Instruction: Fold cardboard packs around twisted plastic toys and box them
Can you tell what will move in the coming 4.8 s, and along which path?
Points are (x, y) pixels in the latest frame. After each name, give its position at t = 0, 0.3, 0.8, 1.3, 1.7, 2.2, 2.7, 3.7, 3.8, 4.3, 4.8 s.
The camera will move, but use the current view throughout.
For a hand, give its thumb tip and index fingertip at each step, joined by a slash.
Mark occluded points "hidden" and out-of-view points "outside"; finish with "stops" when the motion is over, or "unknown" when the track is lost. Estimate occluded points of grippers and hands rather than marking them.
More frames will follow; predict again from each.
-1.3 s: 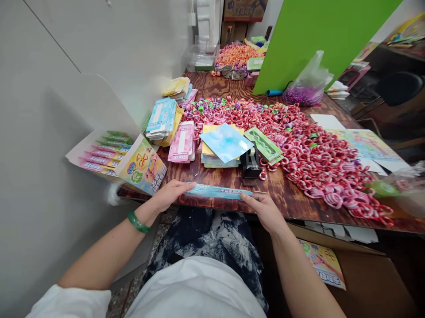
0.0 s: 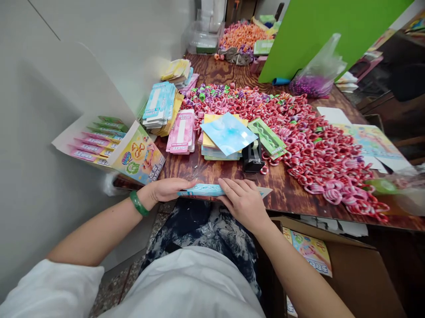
light blue cardboard pack with window: (220, 190) (216, 192) (213, 192) (217, 178) (215, 188) (228, 195) (229, 199) (220, 194) (220, 193) stops
left hand: (198, 181)/(201, 195) (195, 183)/(197, 196) (206, 193)/(206, 197) (202, 183)/(206, 179) (203, 187)/(206, 162) (204, 197)/(218, 188) (204, 198)/(222, 197) (205, 191)/(215, 198) (204, 190)/(213, 197) (207, 189)/(215, 184) (206, 192)/(232, 179)
right hand: (219, 194)/(217, 180) (218, 195)/(215, 187) (215, 191)/(217, 192) (232, 179)/(240, 166) (223, 192)/(224, 183) (254, 188)/(241, 189) (247, 205)/(229, 195) (221, 182)/(223, 189) (223, 180)/(225, 186) (221, 177)/(225, 185) (241, 195)/(241, 183)

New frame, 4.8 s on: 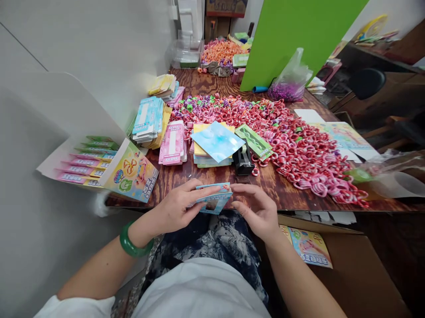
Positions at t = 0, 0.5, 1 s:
light blue cardboard pack with window: (214, 199) (213, 194) (209, 190)
left hand: (201, 202)/(224, 186) (199, 193)/(221, 178) (201, 191)/(221, 182)
right hand: (235, 201)/(233, 189) (232, 196)/(227, 188) (227, 187)/(220, 186)

